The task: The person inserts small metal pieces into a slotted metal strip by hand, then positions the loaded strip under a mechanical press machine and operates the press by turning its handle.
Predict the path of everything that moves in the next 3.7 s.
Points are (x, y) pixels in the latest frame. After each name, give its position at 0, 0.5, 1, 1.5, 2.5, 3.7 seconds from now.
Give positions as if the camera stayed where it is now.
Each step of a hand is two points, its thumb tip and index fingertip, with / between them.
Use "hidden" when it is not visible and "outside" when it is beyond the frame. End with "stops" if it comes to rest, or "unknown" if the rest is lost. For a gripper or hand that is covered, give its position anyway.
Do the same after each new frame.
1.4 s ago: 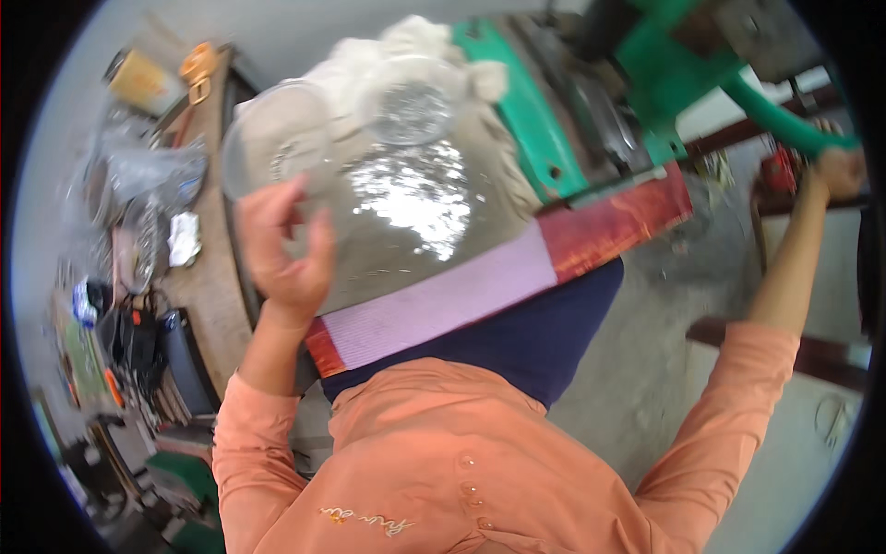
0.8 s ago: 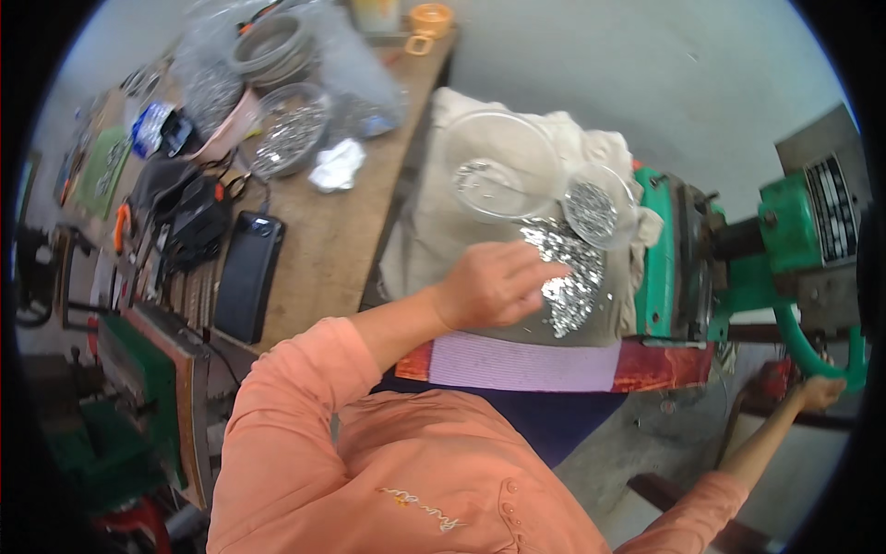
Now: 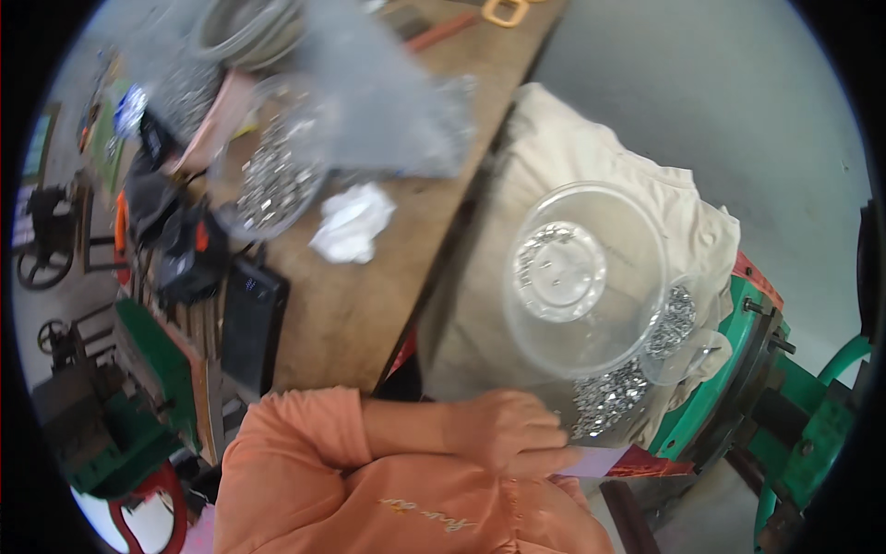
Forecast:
left hand: (550, 464)/(576, 449) (530, 475)/(559, 460) (514, 415)/(544, 425) (534, 394)/(558, 409) (589, 429)/(613, 422) (695, 383)/(717, 362)
right hand: (533, 417)/(540, 408) (511, 414)/(518, 405) (518, 403)/(526, 392) (523, 404)/(535, 389) (721, 416)/(711, 410) (708, 444)/(708, 441)

